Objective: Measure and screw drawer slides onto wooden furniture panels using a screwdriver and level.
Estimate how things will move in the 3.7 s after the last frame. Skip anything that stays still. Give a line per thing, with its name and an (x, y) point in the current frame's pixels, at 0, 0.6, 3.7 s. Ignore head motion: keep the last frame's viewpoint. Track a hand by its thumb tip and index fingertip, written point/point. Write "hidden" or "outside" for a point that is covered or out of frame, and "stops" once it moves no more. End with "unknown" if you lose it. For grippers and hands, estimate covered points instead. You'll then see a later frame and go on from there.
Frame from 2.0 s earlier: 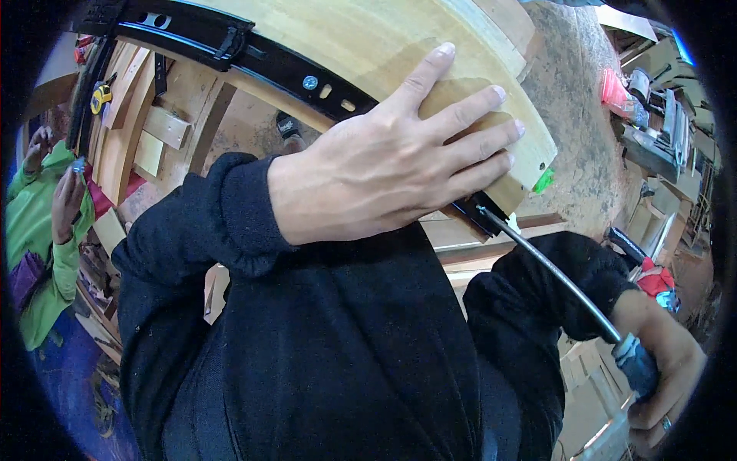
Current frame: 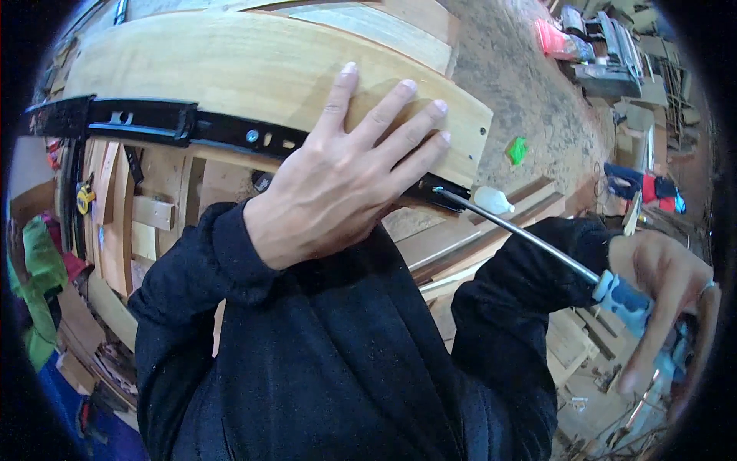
blue-handled screwdriver: hidden (597, 273) (613, 265)
left hand: (378, 183)/(442, 131) (395, 196)/(443, 135) (400, 181)/(441, 138)

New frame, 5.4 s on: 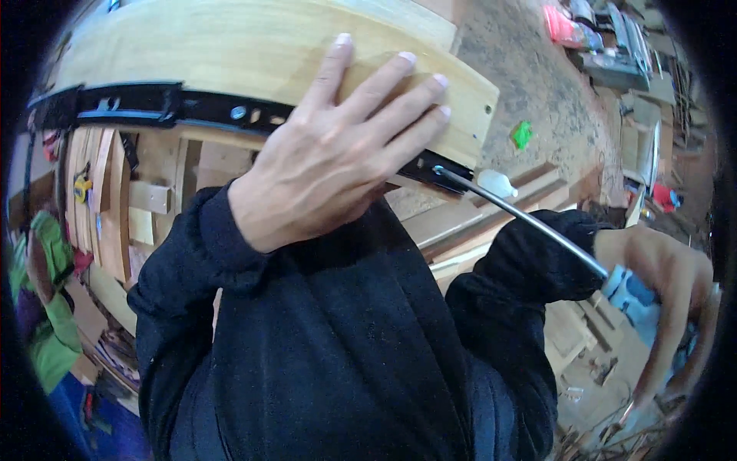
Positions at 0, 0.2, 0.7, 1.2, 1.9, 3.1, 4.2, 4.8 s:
left hand: (360, 161)/(443, 109) (378, 172)/(448, 107) (404, 166)/(446, 118) (392, 158)/(444, 116) (372, 176)/(447, 106) (399, 165)/(450, 112) (412, 153)/(444, 104) (409, 152)/(443, 107)

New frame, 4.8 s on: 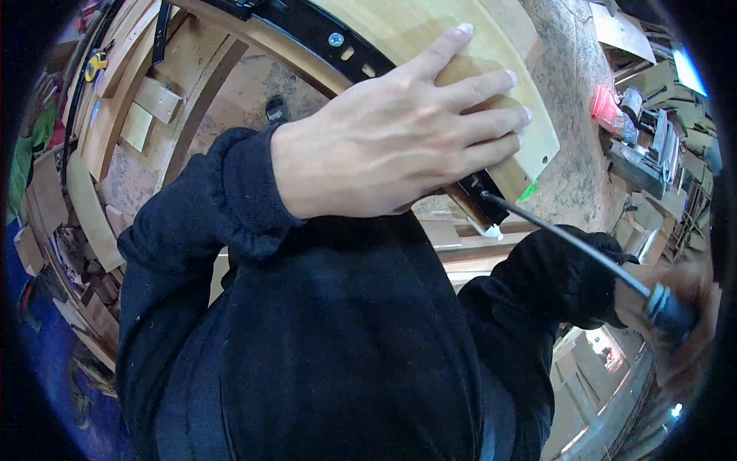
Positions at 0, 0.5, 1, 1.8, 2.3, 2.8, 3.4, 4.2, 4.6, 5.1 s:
blue-handled screwdriver: hidden (627, 327) (637, 312) (622, 313) (628, 267) (599, 331) (576, 337) (555, 236) (503, 204) (505, 210)
black metal drawer slide: (311, 27) (311, 27) (311, 27) (311, 27) (311, 27) (311, 27) (311, 27) (311, 27) (311, 27) (281, 2)
small silver screw: hidden (484, 190) (476, 180) (476, 181) (489, 173) hidden hidden (457, 158) (452, 157) (442, 163)
left hand: (456, 159)/(507, 132) (468, 156)/(516, 129) (465, 147)/(518, 125) (454, 152)/(513, 125) (429, 152)/(513, 124) (437, 188)/(475, 169) (451, 158)/(480, 158) (439, 153)/(463, 150) (437, 154)/(454, 148) (422, 164)/(442, 160)

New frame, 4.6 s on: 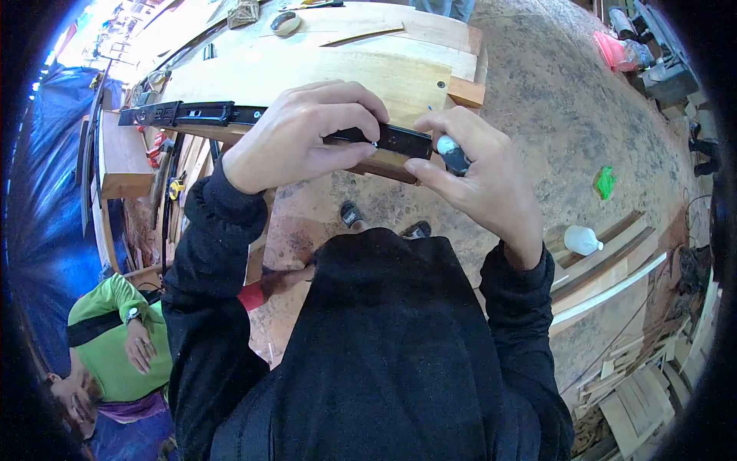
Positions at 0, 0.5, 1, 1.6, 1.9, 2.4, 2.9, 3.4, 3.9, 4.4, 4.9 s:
blue-handled screwdriver: (453, 154) (456, 158) (467, 159) (474, 151) (476, 149) (474, 149) (482, 138) (479, 137) (477, 136) (477, 141) (484, 154)
black metal drawer slide: (251, 115) (246, 117) (247, 115) (248, 116) (250, 116) (249, 116) (253, 114) (251, 116) (250, 116) (250, 118) (270, 116)
small silver screw: (374, 144) (368, 152) (331, 186) (330, 175) (326, 169) (321, 169) (316, 169) (321, 171) (333, 198) hidden hidden
left hand: (362, 148)/(364, 136) (354, 160)/(355, 147) (334, 192)/(318, 189) (327, 178)/(306, 165) (326, 175)/(311, 149) (322, 180)/(316, 164) (314, 179)/(307, 158) (320, 178)/(315, 160) (333, 207)/(325, 192) (269, 156)/(236, 112) (242, 140)/(223, 100)
right hand: (414, 165)/(423, 125) (420, 168)/(430, 135) (428, 167)/(437, 137) (433, 161)/(439, 130) (435, 160)/(441, 129) (433, 157)/(439, 128) (441, 146)/(444, 117) (438, 145)/(441, 116) (436, 145)/(439, 114) (438, 149)/(441, 120) (449, 163)/(453, 132)

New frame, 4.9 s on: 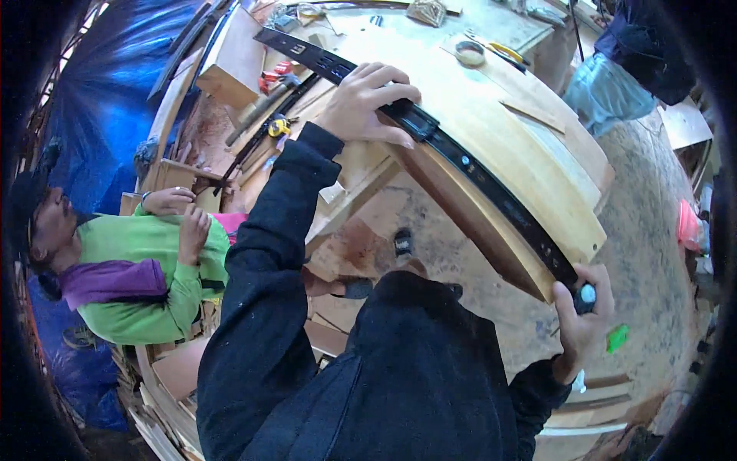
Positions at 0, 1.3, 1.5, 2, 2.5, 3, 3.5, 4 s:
blue-handled screwdriver: (585, 298) (571, 316) (570, 316) (564, 317) stops
left hand: (408, 148)/(415, 98) (329, 83)/(358, 54) (364, 119)/(406, 82) (414, 167)/(451, 142) (417, 165)/(455, 142) (427, 159)/(455, 142) (426, 158)/(455, 141) (489, 258)/(506, 235)
right hand: (558, 288)/(577, 270) (532, 308)/(569, 287) (531, 304)/(566, 284) (529, 301)/(559, 284) (534, 298)/(559, 283) (540, 296)/(563, 283) stops

